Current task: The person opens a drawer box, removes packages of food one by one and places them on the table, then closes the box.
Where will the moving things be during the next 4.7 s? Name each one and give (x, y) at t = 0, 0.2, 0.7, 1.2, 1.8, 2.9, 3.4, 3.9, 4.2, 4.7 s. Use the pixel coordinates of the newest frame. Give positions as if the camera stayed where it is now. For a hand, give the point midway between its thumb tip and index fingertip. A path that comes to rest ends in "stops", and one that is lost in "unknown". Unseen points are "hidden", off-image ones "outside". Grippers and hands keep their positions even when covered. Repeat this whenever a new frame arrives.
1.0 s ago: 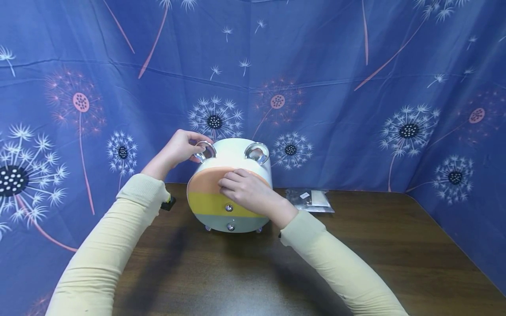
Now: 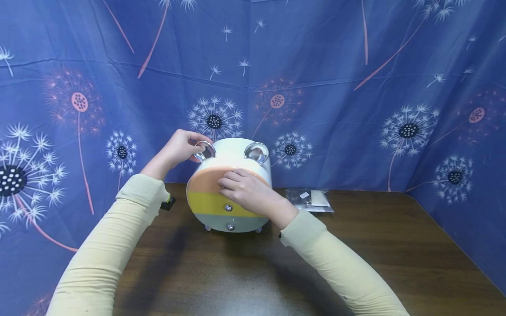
right hand: (225, 194) (224, 195) (223, 203) (225, 215) stops

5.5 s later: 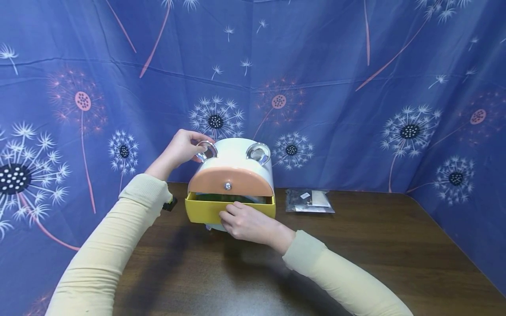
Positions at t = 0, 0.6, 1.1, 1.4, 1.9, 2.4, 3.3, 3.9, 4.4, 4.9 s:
yellow drawer: (227, 211) (228, 213) (228, 214) (228, 215) (228, 219) (228, 220) (229, 223) (228, 226) stops
right hand: (226, 220) (227, 226) (226, 229) (226, 232) (226, 238) (225, 239) (225, 244) (225, 249) (226, 251) (221, 254)

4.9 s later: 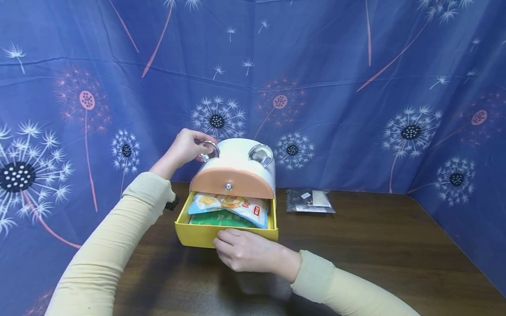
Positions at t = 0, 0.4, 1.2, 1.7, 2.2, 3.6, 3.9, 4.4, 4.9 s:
light blue and white snack packet: (229, 205) (229, 205) (229, 205) (229, 205) (229, 205) (229, 205) (229, 205) (219, 204) (218, 205)
right hand: (222, 252) (223, 249) (220, 251) (220, 251) (218, 252) (230, 210) (229, 214) (227, 215) (224, 212)

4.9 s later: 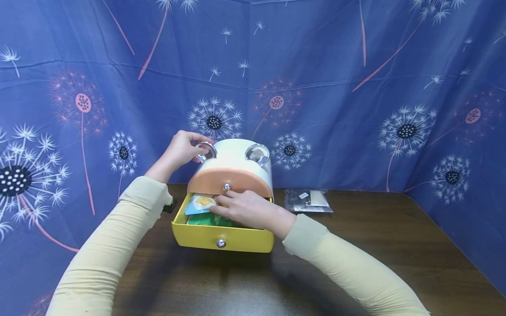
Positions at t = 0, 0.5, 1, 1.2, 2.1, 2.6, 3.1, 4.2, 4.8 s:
light blue and white snack packet: (213, 205) (212, 205) (211, 203) (211, 204) (211, 207) (208, 206) (206, 201) (237, 190) (275, 181)
right hand: (221, 212) (221, 213) (221, 209) (221, 209) (222, 206) (222, 202) (224, 193) (263, 183) (295, 176)

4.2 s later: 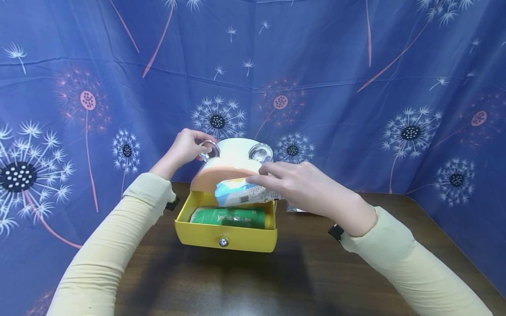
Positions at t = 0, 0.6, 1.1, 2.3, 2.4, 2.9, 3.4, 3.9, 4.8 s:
light blue and white snack packet: (249, 191) (284, 182) (310, 180) (353, 172) (355, 172) (360, 178) (365, 186) (365, 195) (363, 199)
right hand: (268, 184) (300, 176) (329, 170) (374, 169) (376, 170) (384, 178) (386, 189) (382, 198) (380, 205)

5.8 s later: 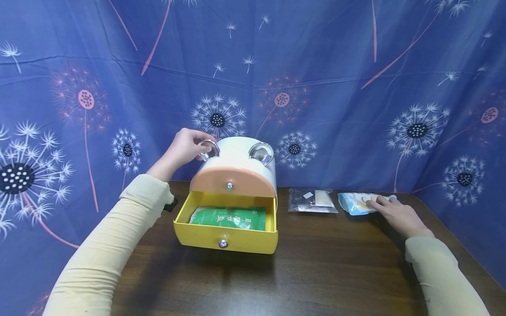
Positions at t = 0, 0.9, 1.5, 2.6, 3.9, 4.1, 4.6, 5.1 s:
right hand: (385, 207) (382, 209) (378, 207) (352, 196) (301, 195) (290, 197) (265, 204) (243, 217)

